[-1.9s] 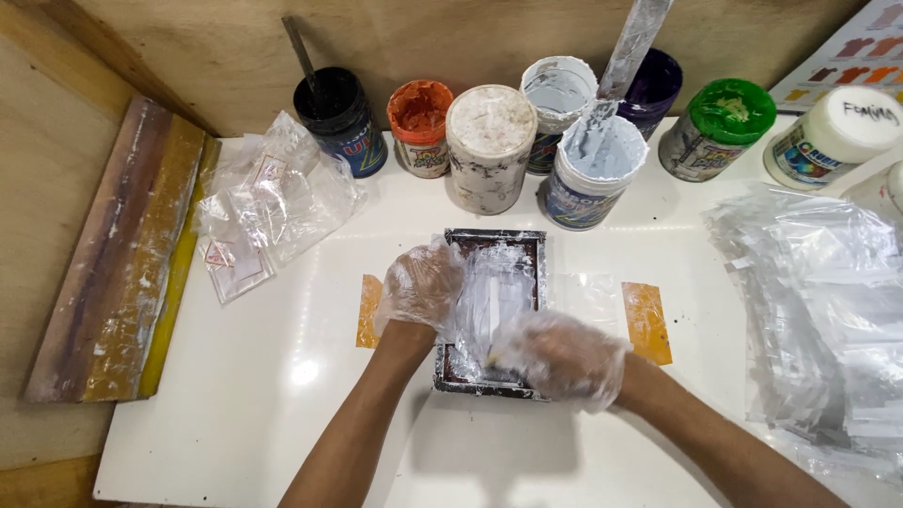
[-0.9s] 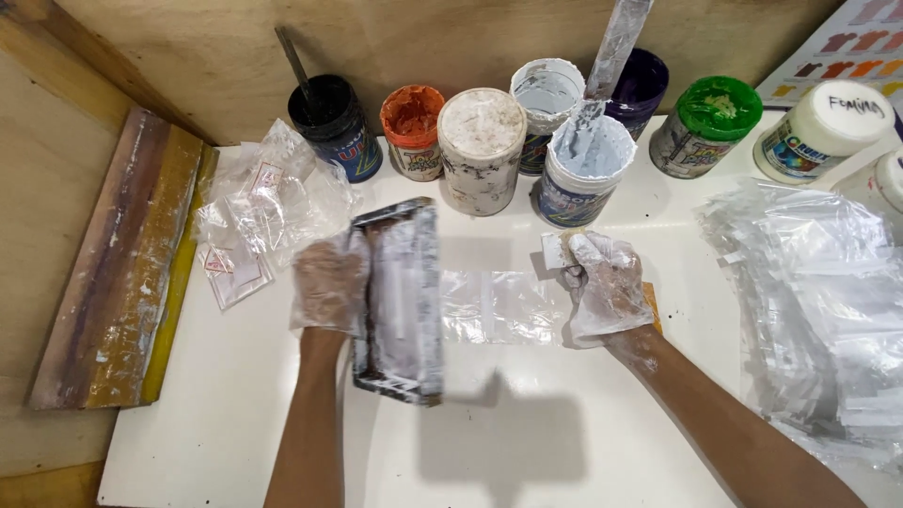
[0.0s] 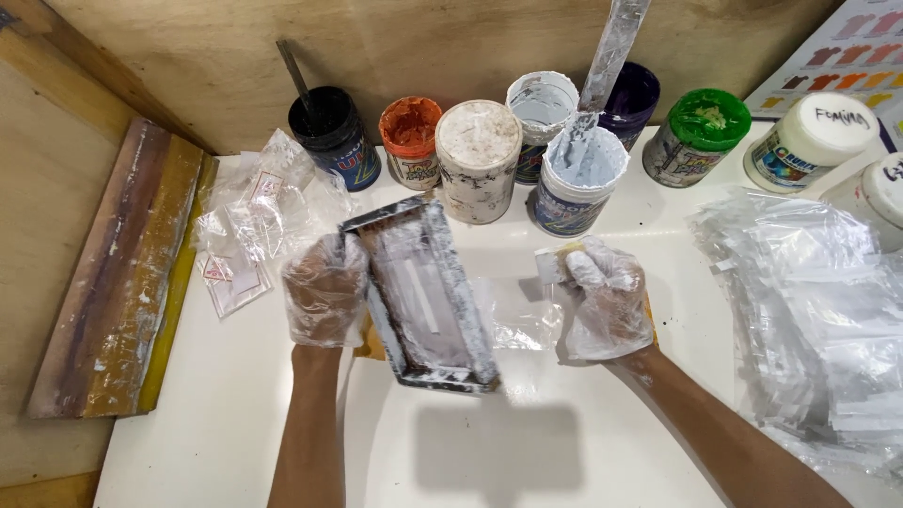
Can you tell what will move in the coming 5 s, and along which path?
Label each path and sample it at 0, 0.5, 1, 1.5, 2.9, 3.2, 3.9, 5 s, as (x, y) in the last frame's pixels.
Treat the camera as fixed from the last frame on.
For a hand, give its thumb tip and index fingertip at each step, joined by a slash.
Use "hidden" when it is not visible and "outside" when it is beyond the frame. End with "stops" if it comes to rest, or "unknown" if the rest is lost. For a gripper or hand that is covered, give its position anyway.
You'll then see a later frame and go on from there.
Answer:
small ink-stained screen printing frame: (420, 296) (449, 291) (337, 274) (336, 270) (552, 324) (556, 322) (550, 321) (543, 312)
small wooden-handled squeegee: (556, 264) (587, 247) (552, 264) (429, 340) (547, 240) (549, 238) (555, 250) (596, 213)
left hand: (341, 243)/(336, 274) (357, 230)/(356, 257) (282, 247)/(285, 272) (274, 246)/(271, 271) (496, 255)/(484, 254) (505, 257)/(492, 268) (499, 251)/(488, 266) (482, 256)/(473, 260)
right hand: (557, 291)/(565, 273) (620, 217)/(614, 245) (562, 275)/(559, 281) (451, 348)/(427, 315) (559, 220)/(557, 220) (548, 237)/(545, 220) (544, 241)/(549, 222) (607, 193)/(598, 199)

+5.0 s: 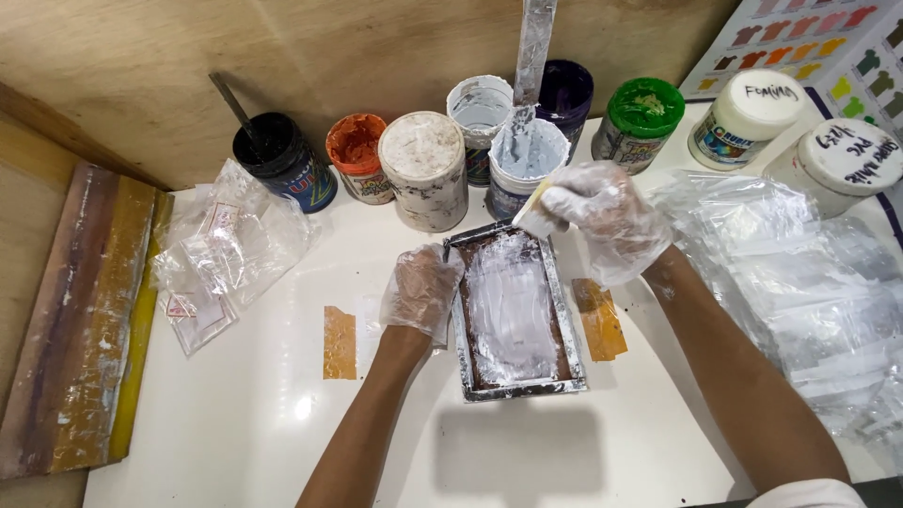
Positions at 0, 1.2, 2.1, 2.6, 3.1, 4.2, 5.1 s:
small wooden-handled squeegee: (538, 210) (514, 260) (511, 260) (517, 266) (519, 265) (515, 253) (520, 236)
strip of clear plastic pouches: hidden (437, 321) (423, 322) (452, 338) stops
left hand: (448, 261)/(441, 266) (418, 291)/(407, 265) (426, 310)/(411, 244) (372, 298)/(343, 248) (380, 320)/(352, 238) (468, 289)/(466, 296) (414, 264)/(409, 272)
right hand: (545, 190)/(538, 197) (527, 260)/(529, 243) (506, 254)/(518, 254) (528, 270)/(530, 242) (525, 266)/(525, 242) (513, 235)/(518, 241) (543, 220)/(535, 225)

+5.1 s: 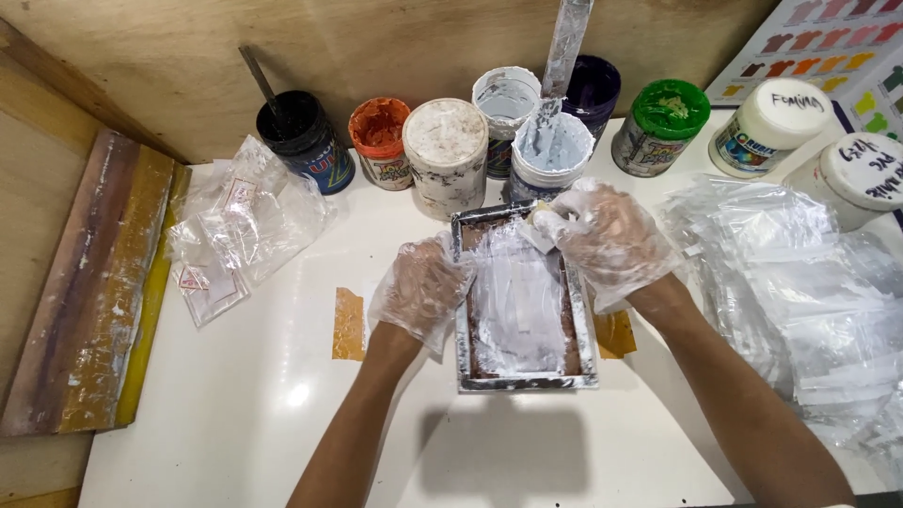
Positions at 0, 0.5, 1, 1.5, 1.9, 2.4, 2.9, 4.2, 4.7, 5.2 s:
small ink-stained screen printing frame: (522, 298) (420, 284) (384, 278) (381, 281) (383, 305) (468, 421) (477, 409) stops
small wooden-handled squeegee: (539, 227) (557, 191) (505, 297) (498, 304) (487, 247) (499, 353) (512, 360) stops
strip of clear plastic pouches: (489, 307) (489, 307) (489, 307) (489, 307) (489, 307) (489, 307) hidden (462, 283) (464, 285) (473, 282)
left hand: (425, 253)/(420, 261) (389, 240)/(391, 253) (367, 250)/(361, 236) (359, 261)/(357, 248) (361, 261)/(361, 249) (457, 341)/(459, 339) (470, 349)/(481, 297) (414, 296)/(396, 234) (396, 299)/(376, 240) (390, 305)/(371, 245)
right hand: (562, 213)/(553, 218) (568, 167)/(571, 184) (535, 298)/(501, 263) (521, 299)/(513, 285) (485, 236)/(487, 249) (517, 334)/(513, 311) (506, 278)/(513, 306) (500, 288)/(500, 292) (569, 287)/(562, 291) (654, 260)/(648, 262)

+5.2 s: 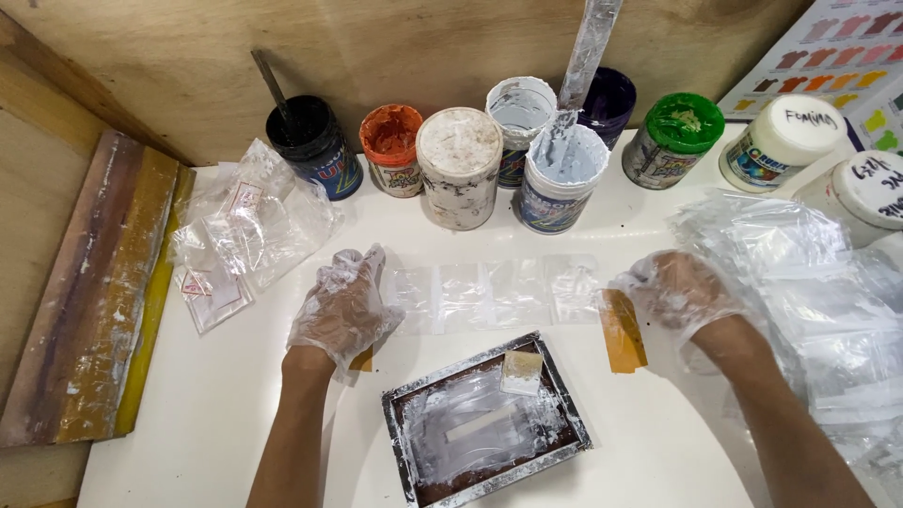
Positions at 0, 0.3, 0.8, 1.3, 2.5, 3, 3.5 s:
small wooden-handled squeegee: (521, 371) (521, 371) (521, 371) (521, 371) (521, 371) (520, 373) (549, 383)
left hand: (399, 313)/(380, 252) (397, 316)/(377, 253) (379, 314)/(370, 274) (372, 313)/(354, 258) (439, 352)/(440, 342) (466, 365)/(487, 346) (469, 384)/(477, 373)
right hand: (664, 272)/(658, 274) (575, 290)/(573, 254) (591, 283)/(594, 258) (561, 283)/(583, 257) (640, 273)/(643, 261) (579, 324)/(554, 332) (616, 378)/(571, 312)

